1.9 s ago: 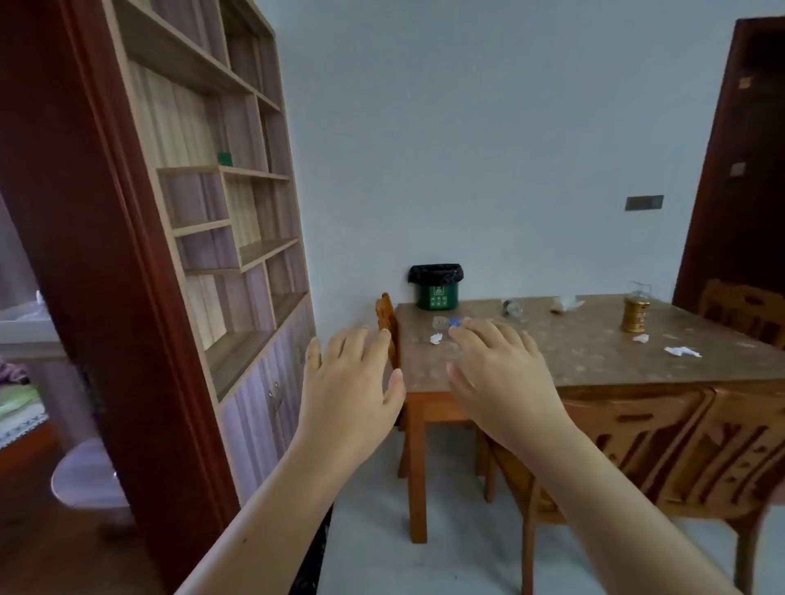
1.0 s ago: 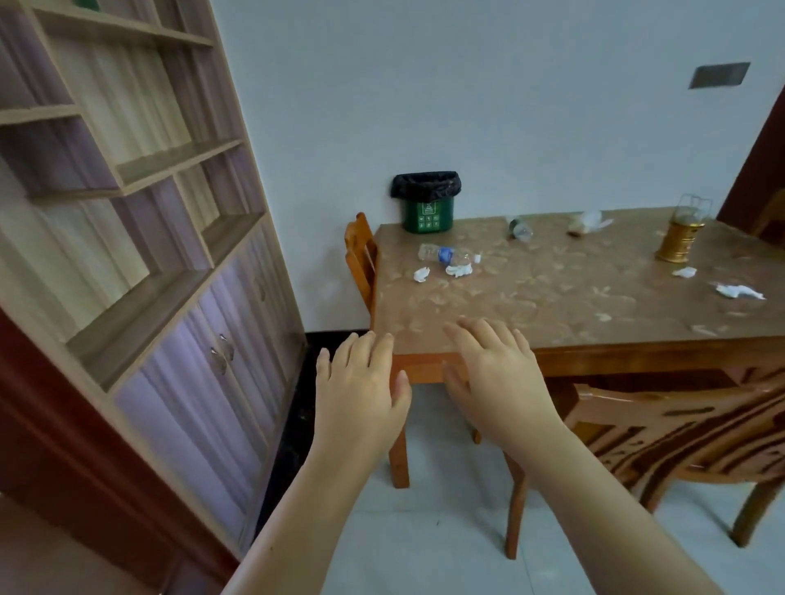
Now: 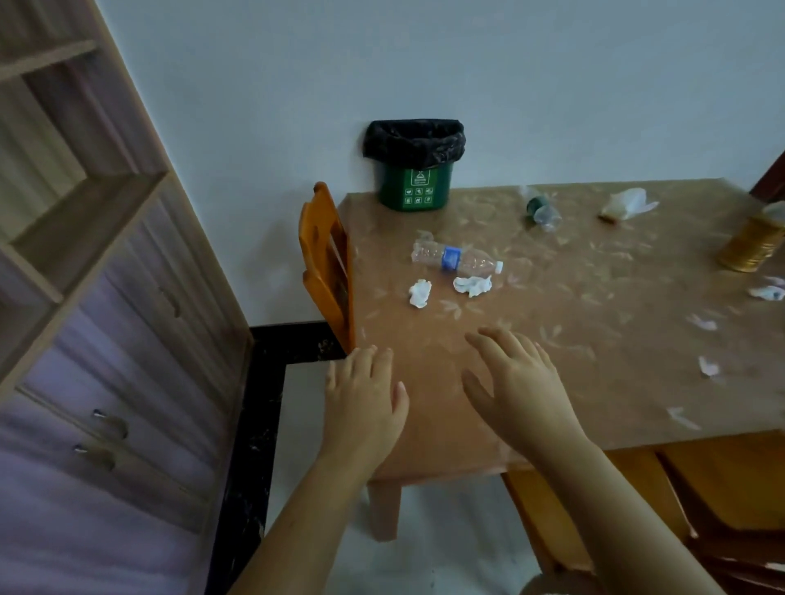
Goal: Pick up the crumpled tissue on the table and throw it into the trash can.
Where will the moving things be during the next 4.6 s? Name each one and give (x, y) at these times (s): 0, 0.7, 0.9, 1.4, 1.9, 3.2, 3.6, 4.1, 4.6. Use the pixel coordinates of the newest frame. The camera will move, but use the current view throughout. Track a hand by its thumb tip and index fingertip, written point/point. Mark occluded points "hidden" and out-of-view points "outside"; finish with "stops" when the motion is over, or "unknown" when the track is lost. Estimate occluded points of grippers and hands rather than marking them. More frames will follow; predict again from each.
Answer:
crumpled white tissue: (420, 293) (420, 293) (420, 293) (423, 291) (421, 304) (205, 366) (157, 330) (221, 211) (284, 172)
crumpled white tissue: (472, 286) (472, 286) (472, 286) (467, 283) (462, 296) (247, 334) (200, 295) (264, 193) (321, 169)
left hand: (400, 378)/(388, 343) (434, 293)/(428, 276) (430, 296)/(425, 280) (428, 300)/(423, 290) (420, 308)/(419, 305) (202, 376)/(189, 375) (149, 335)/(143, 333) (214, 212)/(210, 209) (279, 171)/(277, 169)
right hand: (466, 374)/(469, 338) (484, 285)/(483, 270) (482, 285)/(481, 272) (474, 293)/(474, 281) (471, 305)/(468, 297) (259, 337)/(253, 330) (209, 296)/(205, 289) (272, 198)/(268, 191) (324, 175)/(322, 167)

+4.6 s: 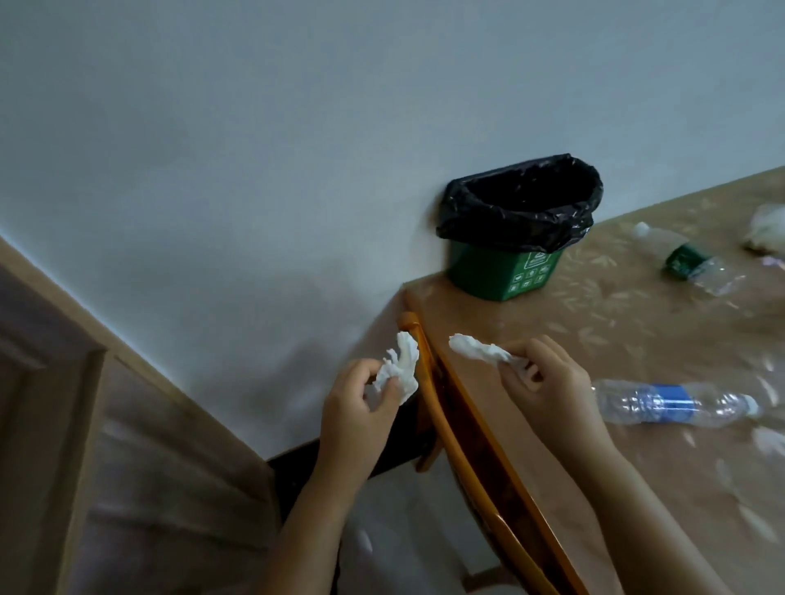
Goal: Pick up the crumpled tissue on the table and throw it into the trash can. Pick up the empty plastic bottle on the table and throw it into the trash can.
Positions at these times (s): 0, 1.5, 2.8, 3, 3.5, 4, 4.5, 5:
crumpled white tissue: (399, 367) (508, 189) hidden hidden hidden hidden hidden hidden
crumpled white tissue: (482, 351) (553, 188) hidden hidden hidden hidden hidden hidden
clear plastic bottle with blue label: (672, 404) (672, 404) (672, 404) (672, 404) (669, 404) (664, 273) (566, 144) (524, 169)
left hand: (399, 377)/(395, 376) (505, 189)/(506, 184) (605, 328)/(615, 319) (634, 382)/(643, 366) (638, 422)/(630, 379) (630, 299)/(620, 250) (539, 172)/(520, 135) (498, 176)/(487, 139)
right hand: (500, 368)/(497, 358) (563, 197)/(568, 188) (640, 387)/(661, 370) (664, 427)/(688, 407) (660, 418)/(687, 408) (634, 357)/(664, 340) (565, 256)/(587, 234) (536, 218)/(546, 210)

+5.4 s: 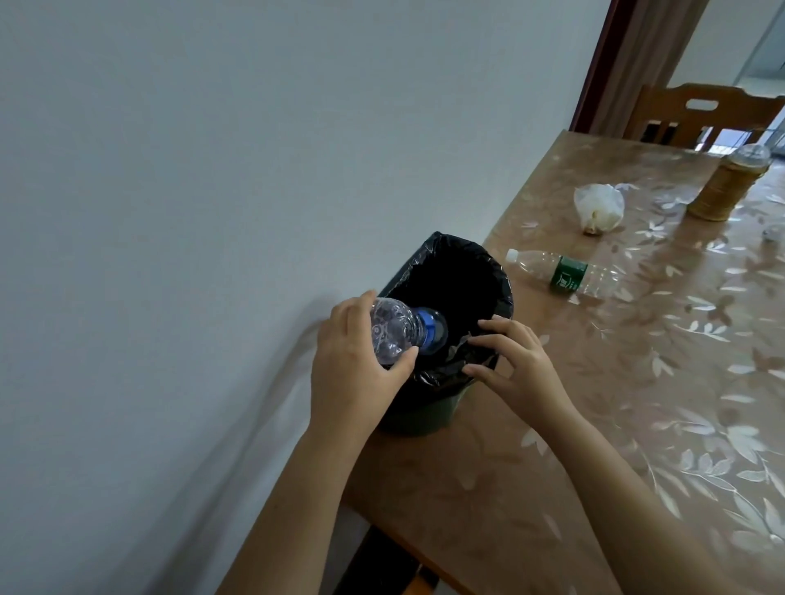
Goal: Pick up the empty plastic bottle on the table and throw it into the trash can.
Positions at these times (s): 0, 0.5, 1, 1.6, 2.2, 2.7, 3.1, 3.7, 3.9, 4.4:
clear plastic bottle with blue label: (415, 330) (417, 340) (390, 353) stops
clear plastic bottle with green label: (567, 274) (567, 274) (567, 274) (567, 274) (567, 274) (566, 274) (571, 271) (594, 299) (621, 321) (636, 303)
left hand: (412, 349)/(375, 292) (435, 342)/(400, 292) (514, 358)/(504, 323) (579, 369)/(571, 348) (560, 374)/(547, 351) (560, 376)/(547, 352) (560, 376)/(549, 352) (563, 378)/(549, 355) (578, 385)/(566, 367) (556, 370)/(553, 346)
right hand: (464, 369)/(469, 343) (461, 367)/(467, 344) (529, 385)/(534, 355) (628, 360)/(633, 339) (601, 308)/(619, 288) (587, 294)/(604, 269) (577, 303)/(595, 278) (599, 318)/(627, 300) (626, 345)/(662, 323) (649, 345)/(711, 314)

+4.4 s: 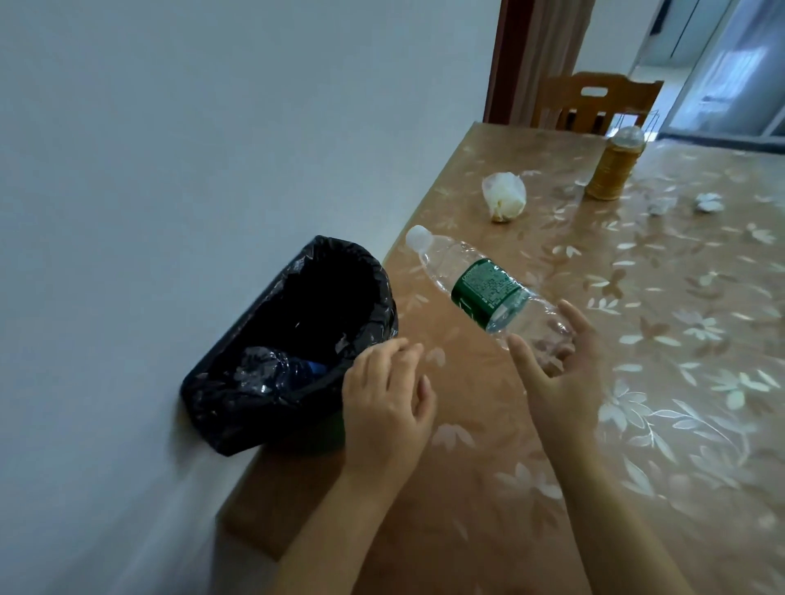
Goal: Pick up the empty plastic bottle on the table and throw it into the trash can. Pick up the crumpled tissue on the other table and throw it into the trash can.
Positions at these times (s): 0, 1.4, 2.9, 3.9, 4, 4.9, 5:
clear plastic bottle with green label: (489, 294) (323, 315) hidden hidden hidden hidden hidden
left hand: (418, 373)/(417, 348) (309, 401)/(306, 379) unknown
right hand: (507, 336)/(555, 299) (357, 377)/(369, 336) unknown

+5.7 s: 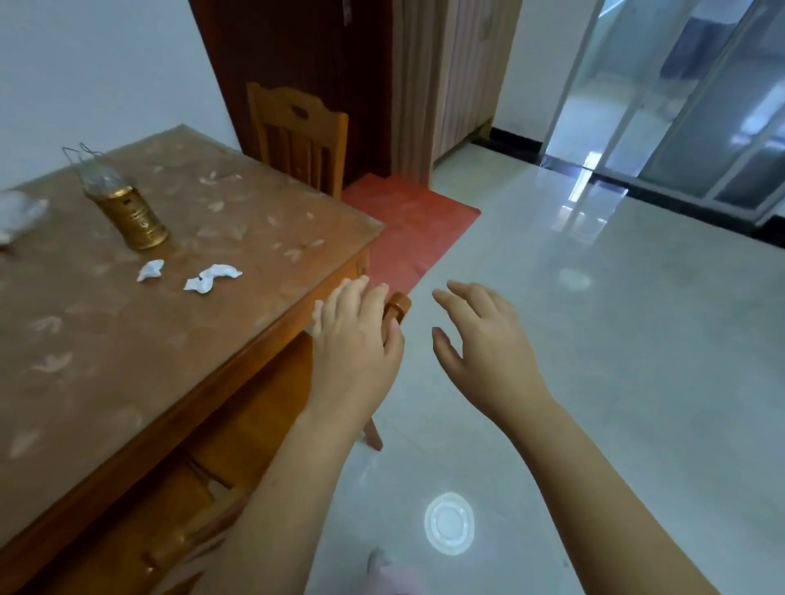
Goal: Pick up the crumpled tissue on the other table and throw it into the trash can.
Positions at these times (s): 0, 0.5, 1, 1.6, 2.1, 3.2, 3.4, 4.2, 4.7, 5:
larger crumpled white tissue: (211, 277) (211, 277) (211, 277) (211, 277) (211, 277) (211, 280) (213, 278) (230, 229) (323, 231) (436, 310)
small crumpled white tissue: (151, 270) (151, 270) (151, 270) (151, 270) (151, 270) (154, 273) (171, 269) (214, 209) (286, 229) (360, 283)
left hand: (391, 316)/(382, 282) (367, 224)/(353, 199) (336, 194)/(311, 180) (263, 217)/(246, 208) (214, 250)/(194, 253) (209, 279)/(199, 282) (211, 278)/(205, 281) (227, 231)/(217, 231) (312, 239)/(311, 221) (419, 321)/(428, 306)
right hand: (441, 329)/(443, 295) (401, 218)/(391, 193) (365, 172)/(347, 153) (280, 168)/(259, 157) (210, 205)/(187, 202) (156, 271)/(146, 275) (173, 264)/(162, 271) (214, 205)/(203, 205) (290, 224)/(283, 222) (368, 278)/(361, 281)

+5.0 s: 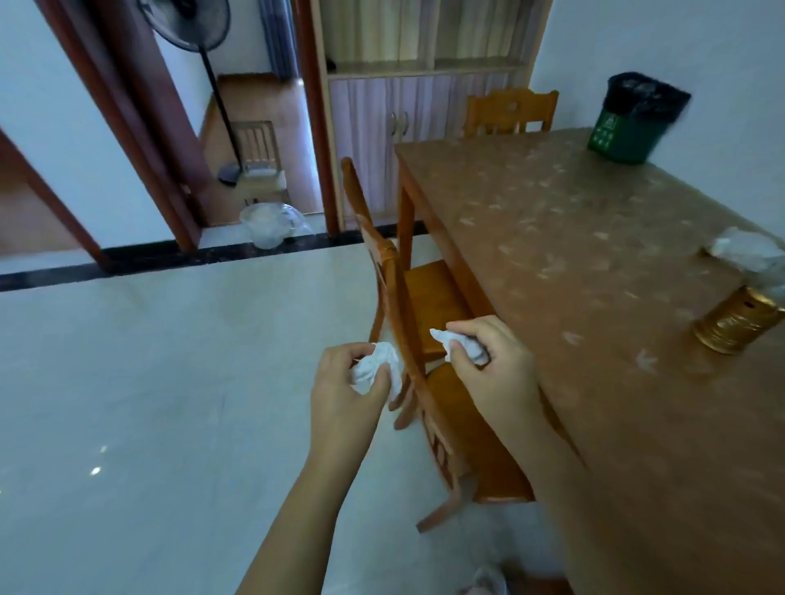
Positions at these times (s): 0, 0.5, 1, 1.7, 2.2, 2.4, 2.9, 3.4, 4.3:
larger crumpled white tissue: (379, 368) (210, 350) (248, 192) (225, 116) (289, 80) (312, 70) (358, 53) (430, 53) (546, 53)
small crumpled white tissue: (460, 345) (268, 297) (283, 176) (257, 110) (312, 80) (334, 67) (376, 52) (446, 56) (552, 53)
left hand: (387, 364)/(382, 351) (217, 342)/(210, 333) (251, 188)/(248, 180) (228, 112)/(227, 108) (291, 79)/(291, 74) (313, 68)/(313, 65) (361, 52)/(361, 48) (432, 53)/(431, 48) (547, 52)/(549, 47)
right hand: (453, 339)/(448, 327) (262, 294)/(256, 286) (277, 178)/(277, 167) (252, 106)/(251, 101) (309, 78)/(310, 74) (332, 65)/(331, 61) (375, 50)/(375, 47) (445, 51)/(447, 50) (553, 49)/(555, 46)

